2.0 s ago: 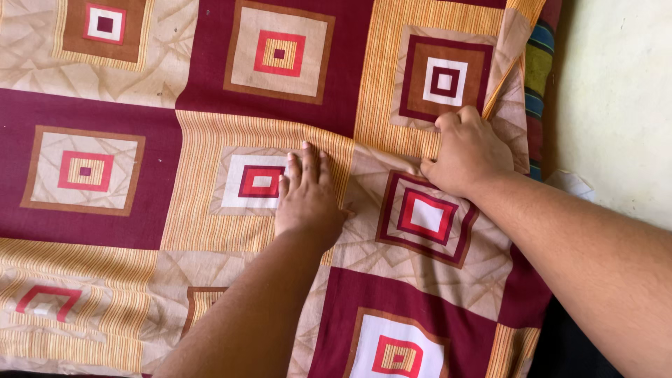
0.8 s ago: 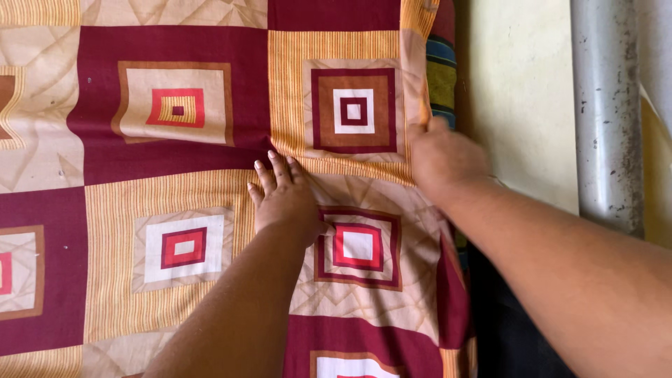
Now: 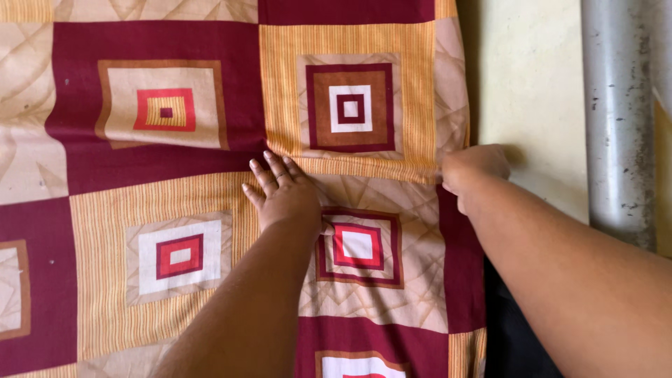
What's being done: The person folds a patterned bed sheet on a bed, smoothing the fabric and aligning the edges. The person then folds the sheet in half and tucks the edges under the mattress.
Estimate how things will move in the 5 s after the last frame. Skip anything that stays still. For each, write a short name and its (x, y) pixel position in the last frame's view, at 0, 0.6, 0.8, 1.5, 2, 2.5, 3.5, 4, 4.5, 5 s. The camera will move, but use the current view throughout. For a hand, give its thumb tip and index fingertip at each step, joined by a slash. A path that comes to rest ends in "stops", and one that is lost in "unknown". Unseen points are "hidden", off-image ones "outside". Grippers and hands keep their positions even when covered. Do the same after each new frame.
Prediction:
maroon and beige square-patterned bed sheet: (236, 184) (251, 203) (260, 211) (266, 239) (260, 294) (251, 301) (84, 329) (58, 344) (18, 341) outside
left hand: (307, 218)/(282, 153) (325, 225)/(277, 150) (331, 216)/(286, 142) (389, 372)/(400, 304) outside/(337, 354) outside outside outside outside outside
right hand: (445, 159)/(483, 143) (408, 217)/(458, 173) (358, 325)/(376, 260) (431, 354)/(476, 296) outside/(483, 338) outside outside outside outside outside

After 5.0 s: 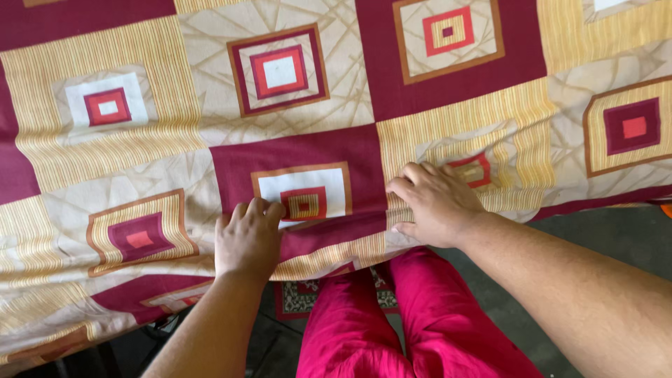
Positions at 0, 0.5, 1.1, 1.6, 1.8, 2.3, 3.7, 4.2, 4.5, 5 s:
maroon and beige square-patterned bed sheet: (315, 142) (309, 120) (289, 96) (265, 90) (249, 97) (257, 113) (236, 110) (253, 80) (269, 61) (281, 43)
left hand: (284, 230)/(278, 214) (282, 239)/(281, 239) (276, 269)/(277, 262) (224, 217)/(216, 222) (182, 225)/(159, 236) (170, 282)/(182, 300) (232, 195)/(178, 147) (264, 128)/(220, 70) (288, 84)/(248, 10) (267, 74)/(205, 25)
right hand: (398, 227)/(394, 190) (408, 228)/(415, 226) (411, 159)/(378, 136) (373, 147)/(340, 141) (341, 158)/(325, 131) (306, 154)/(287, 105) (296, 160)/(272, 114) (317, 109)/(307, 52) (286, 82)/(280, 27) (322, 20)/outside

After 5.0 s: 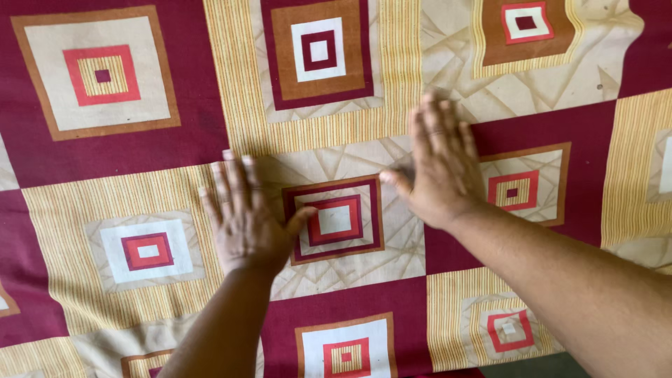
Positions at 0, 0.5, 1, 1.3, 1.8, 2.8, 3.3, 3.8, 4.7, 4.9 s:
maroon and beige square-patterned bed sheet: (336, 184) (342, 187) (343, 199) (342, 208) (332, 224) (324, 243) (341, 229) (367, 220) (447, 221) (435, 235)
left hand: (316, 209)/(252, 155) (296, 266)/(241, 214) (285, 338)/(240, 272) (316, 344)/(290, 278) (332, 316)/(307, 254) (323, 333)/(284, 264) (320, 341)/(283, 266) (322, 343)/(288, 269) outside/(400, 324) outside/(370, 326)
right hand: (382, 166)/(420, 97) (416, 231)/(446, 165) (457, 284)/(473, 223) (429, 330)/(411, 277) (378, 309)/(371, 248) (386, 272)/(401, 212) (415, 301)/(420, 240) (515, 309)/(531, 258) (574, 329)/(552, 320) (543, 334)/(506, 307)

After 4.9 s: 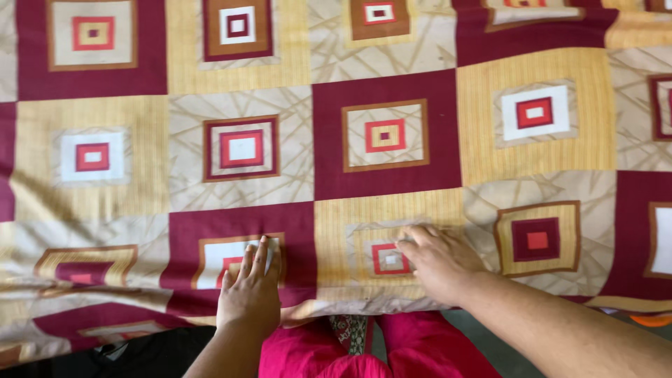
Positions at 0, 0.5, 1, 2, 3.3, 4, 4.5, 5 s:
maroon and beige square-patterned bed sheet: (331, 163) (239, 165) (178, 176) (136, 187) (138, 189) (55, 216) (35, 225) outside
left hand: (263, 294)/(274, 246) (168, 287)/(191, 259) (128, 297)/(135, 282) (87, 318)/(101, 285) (74, 332)/(75, 341) (67, 355)/(77, 341) outside outside
right hand: (431, 262)/(402, 242) (313, 271)/(301, 227) (212, 282)/(212, 241) (189, 269)/(186, 230) (183, 264)/(177, 229) outside/(70, 364) outside outside

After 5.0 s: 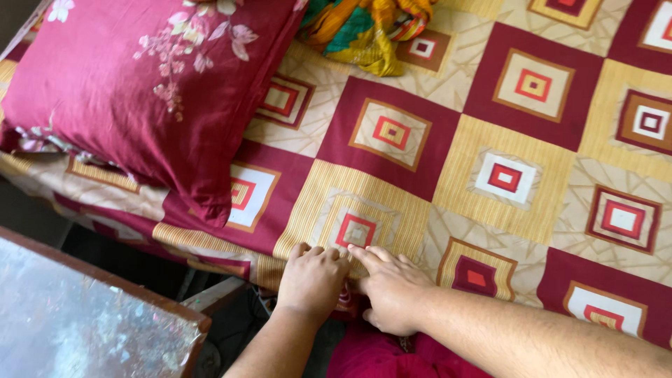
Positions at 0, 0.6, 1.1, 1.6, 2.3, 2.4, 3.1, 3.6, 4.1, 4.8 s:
maroon and beige square-patterned bed sheet: (420, 178) (420, 173) (385, 175) (392, 169) (411, 159) (408, 156) (396, 160) (397, 163) (389, 159) (411, 159)
left hand: (338, 270)/(341, 265) (287, 256)/(290, 259) (297, 248)/(298, 249) (283, 228)/(257, 228) (270, 237)/(267, 231) (262, 242)/(261, 237) (249, 247)/(247, 244) (282, 248)/(278, 256) (265, 253)/(272, 255) (236, 235)/(242, 242)
right hand: (372, 319)/(366, 298) (372, 326)/(356, 286) (322, 256)/(312, 240) (317, 259)/(316, 253) (334, 249)/(331, 244) (340, 249)/(337, 242) (334, 299)/(318, 261) (330, 299)/(311, 270) (358, 270)/(354, 267) (355, 283)/(356, 274)

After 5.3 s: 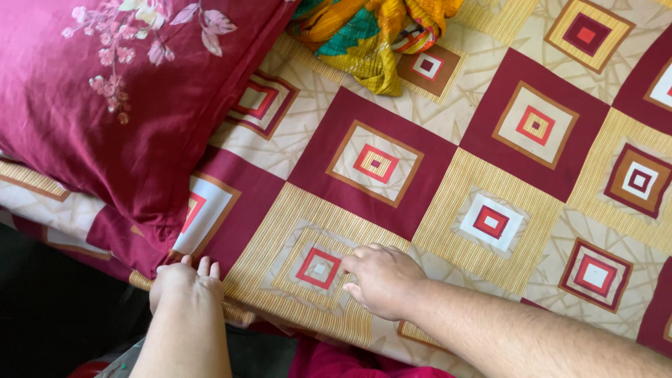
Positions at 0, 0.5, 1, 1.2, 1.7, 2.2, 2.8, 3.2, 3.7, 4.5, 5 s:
maroon and beige square-patterned bed sheet: (415, 194) (419, 201) (413, 199) (408, 197) (404, 201) (400, 209) (411, 207) (410, 217) (411, 221) (415, 223) (435, 230)
left hand: (155, 269)/(184, 266) (226, 219)/(168, 246) (335, 221)/(312, 166) (296, 237)/(224, 197) (329, 203)/(310, 151) (225, 196)/(183, 222) (303, 232)/(235, 185) (260, 294)/(247, 227) (349, 257)/(333, 199) (372, 278)/(373, 209) (388, 291)/(399, 234)
right hand: (344, 289)/(349, 275) (385, 245)/(385, 222) (395, 252)/(385, 205) (381, 279)/(349, 254) (372, 224)/(364, 183) (377, 227)/(367, 183) (417, 247)/(441, 208) (421, 322)/(384, 305) (436, 309)/(406, 272) (492, 335)/(507, 321) (497, 333)/(509, 294)

